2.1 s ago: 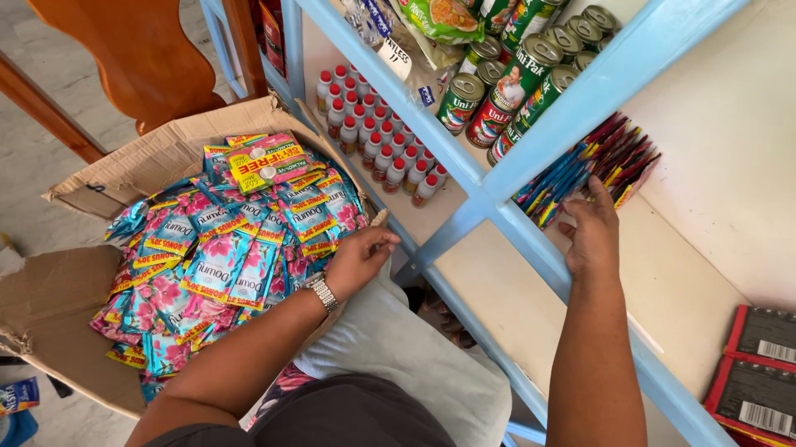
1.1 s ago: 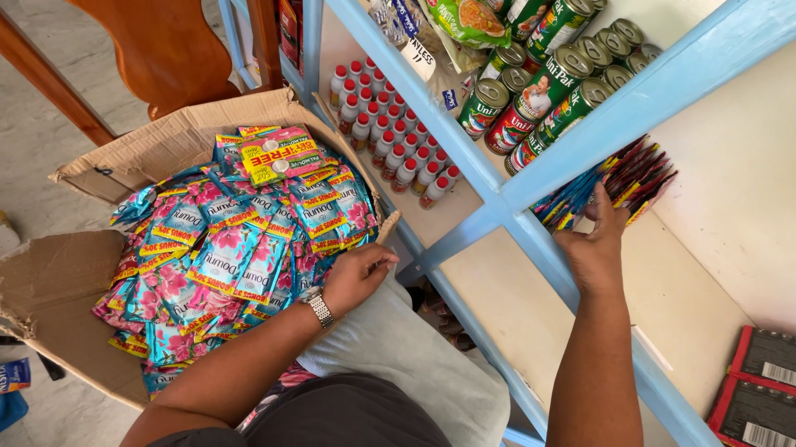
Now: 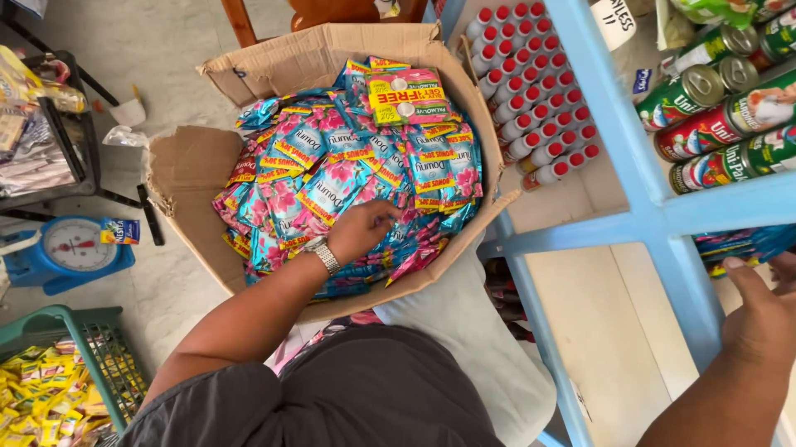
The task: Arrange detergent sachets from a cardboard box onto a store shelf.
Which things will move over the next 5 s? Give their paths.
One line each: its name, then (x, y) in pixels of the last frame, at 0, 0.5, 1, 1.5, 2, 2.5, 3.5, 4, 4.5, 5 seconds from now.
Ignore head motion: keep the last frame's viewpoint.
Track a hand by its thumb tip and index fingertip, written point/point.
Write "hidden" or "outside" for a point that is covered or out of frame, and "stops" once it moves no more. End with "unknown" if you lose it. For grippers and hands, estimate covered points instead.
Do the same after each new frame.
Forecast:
blue floral Downy sachet strip: hidden hidden (406, 249) (402, 235) (411, 232) (423, 235) (447, 240) (450, 254) (457, 288) (568, 299)
left hand: (390, 224)/(398, 216) (390, 248)/(398, 241) (391, 262)/(393, 255) (401, 209)/(398, 213) (399, 212)/(400, 214) (404, 227)/(418, 212) (417, 246)/(427, 220) (426, 235)/(430, 229) (464, 273)/(472, 262) (548, 297)/(555, 290)
right hand: (726, 269)/(769, 255) (732, 264)/(756, 258) (753, 276)/(763, 275) (428, 250)/(435, 231) (424, 250)/(429, 225) (440, 244)/(442, 226) (471, 230)/(470, 225) (489, 259)/(486, 251) (486, 301)/(485, 297) (633, 332)/(633, 322)

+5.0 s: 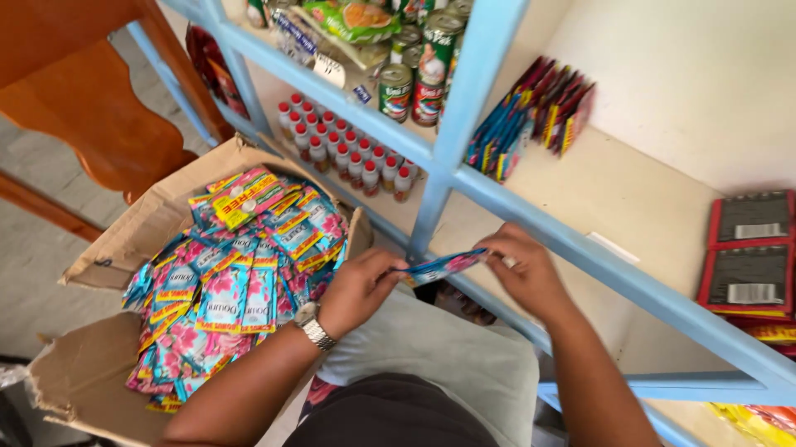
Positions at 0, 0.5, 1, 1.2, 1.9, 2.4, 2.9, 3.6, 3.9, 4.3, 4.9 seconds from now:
blue floral Downy sachet strip: (444, 264) (548, 149) (532, 147) (527, 149) (499, 153) (496, 145) (515, 147) hidden hidden hidden hidden
blue floral Downy sachet strip: (295, 231) (295, 231) (295, 231) (295, 231) (295, 231) (295, 231) (295, 231) (295, 231) (295, 231) (289, 277) (355, 310)
left hand: (402, 275)/(403, 267) (511, 174)/(520, 156) (508, 163)/(517, 151) (501, 167)/(516, 152) (499, 155)/(508, 145) (489, 163)/(503, 141) (437, 209)/(449, 192) (284, 247)/(285, 232) (287, 241)/(291, 226) (276, 272)/(283, 260) (307, 319)/(314, 305)
right hand: (482, 258)/(476, 251) (596, 125)/(589, 113) (573, 120)/(565, 110) (560, 126)/(554, 117) (522, 139)/(526, 120) (502, 149)/(527, 119) (520, 151)/(542, 118) (570, 165)/(576, 147) (440, 238)/(437, 221) (332, 268)/(312, 283) (356, 296)/(345, 285)

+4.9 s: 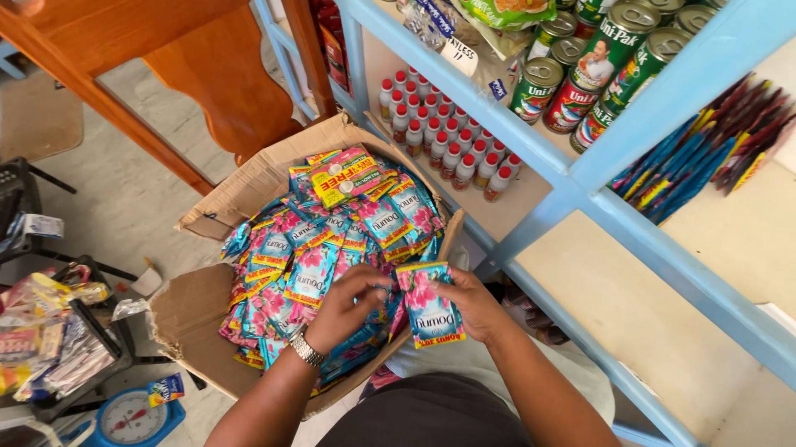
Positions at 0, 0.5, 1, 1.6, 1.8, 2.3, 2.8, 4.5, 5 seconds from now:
blue floral Downy sachet strip: (429, 302) (442, 290) (483, 337) (558, 316) (567, 304) (735, 240) (733, 192) (671, 190) hidden
left hand: (387, 302)/(394, 291) (426, 312)/(433, 292) (469, 319)/(472, 314) (504, 319)/(517, 306) (524, 311)/(533, 293) (671, 252)/(675, 241) (702, 230)/(717, 214) (472, 228)/(477, 219) (341, 262)/(341, 256)
right hand: (432, 288)/(422, 274) (457, 304)/(463, 298) (497, 315)/(493, 308) (603, 300)/(602, 296) (614, 290)/(615, 287) outside (771, 172)/(776, 164) (694, 185)/(707, 155) unknown

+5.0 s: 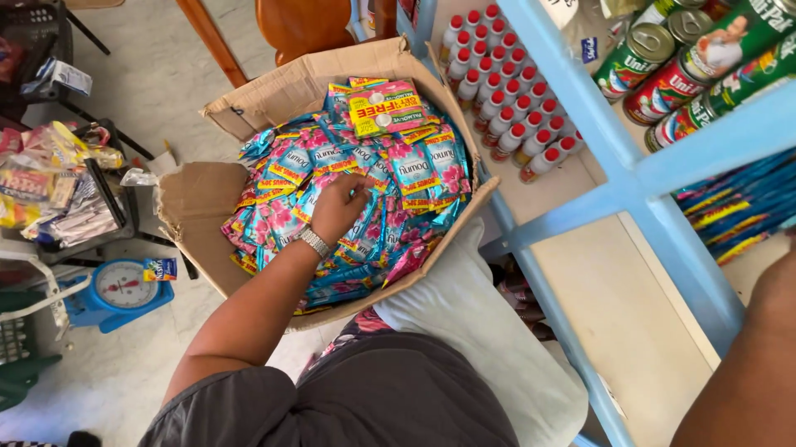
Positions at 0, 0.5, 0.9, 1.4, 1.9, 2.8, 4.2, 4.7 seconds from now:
blue floral Downy sachet strip: (413, 170) (413, 170) (415, 166) (437, 235) (475, 256) (573, 339) (681, 361) outside
left hand: (369, 189)/(371, 183) (412, 186)/(417, 165) (400, 180)/(409, 169) (431, 289)/(443, 281) (436, 267)/(449, 256) (540, 326)/(561, 308) (605, 315)/(614, 313) (761, 270)/outside

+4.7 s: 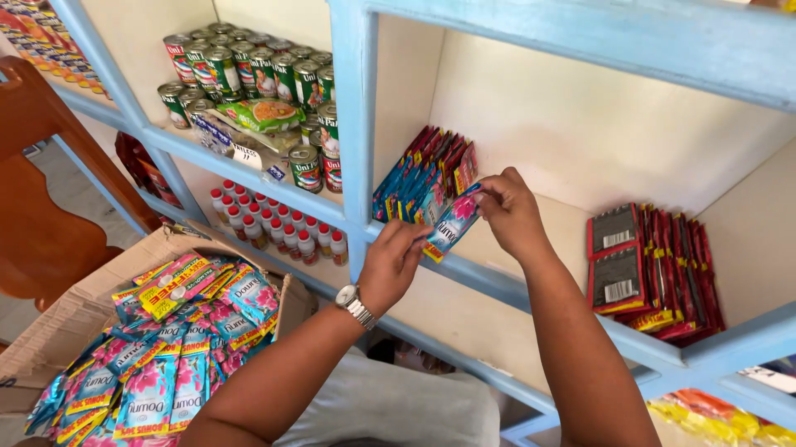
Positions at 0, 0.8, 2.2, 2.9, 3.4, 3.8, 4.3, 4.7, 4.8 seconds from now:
blue floral Downy sachet strip: (454, 222) (454, 204) hidden (448, 209) stops
blue floral Downy sachet strip: hidden hidden (233, 324) (234, 322) (248, 344) (274, 336) (295, 337) (329, 360) (339, 360)
left hand: (420, 243)/(429, 228) (429, 217)/(441, 210) (207, 355)/(209, 346) (242, 342)/(249, 331) (259, 358)/(263, 341) (246, 359)/(242, 336) (296, 353)/(293, 351) (316, 362)/(330, 350) (321, 359)/(336, 349)
right hand: (476, 197)/(475, 195) (466, 187)/(465, 173) (460, 213)/(465, 192) (402, 282)/(400, 277) (273, 361)/(259, 332) (299, 324)/(287, 321) (295, 376)/(272, 361) (337, 331)/(339, 303) (346, 328)/(345, 312)

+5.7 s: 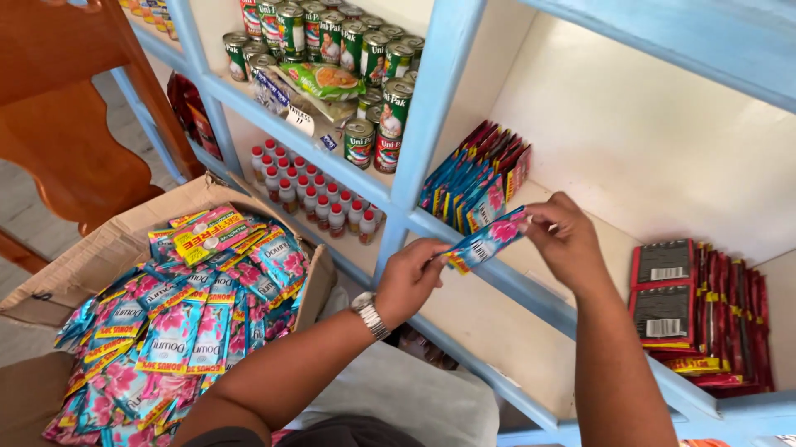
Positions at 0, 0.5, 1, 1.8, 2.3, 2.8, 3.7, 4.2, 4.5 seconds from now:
blue floral Downy sachet strip: (488, 240) (515, 205) (507, 214) (499, 222) stops
blue floral Downy sachet strip: hidden hidden hidden hidden (216, 291) (240, 292) (289, 319) (318, 342) (335, 369)
left hand: (445, 259)/(450, 250) (487, 225)/(493, 214) (487, 227)/(497, 214) (335, 290)/(340, 278) (231, 314)/(236, 305) (231, 298)/(241, 285) (277, 363)/(282, 353) (286, 353)/(287, 329) (301, 369)/(300, 344)
right hand: (520, 228)/(522, 216) (540, 191)/(536, 181) (529, 212)/(527, 187) (532, 222)/(526, 211) unknown

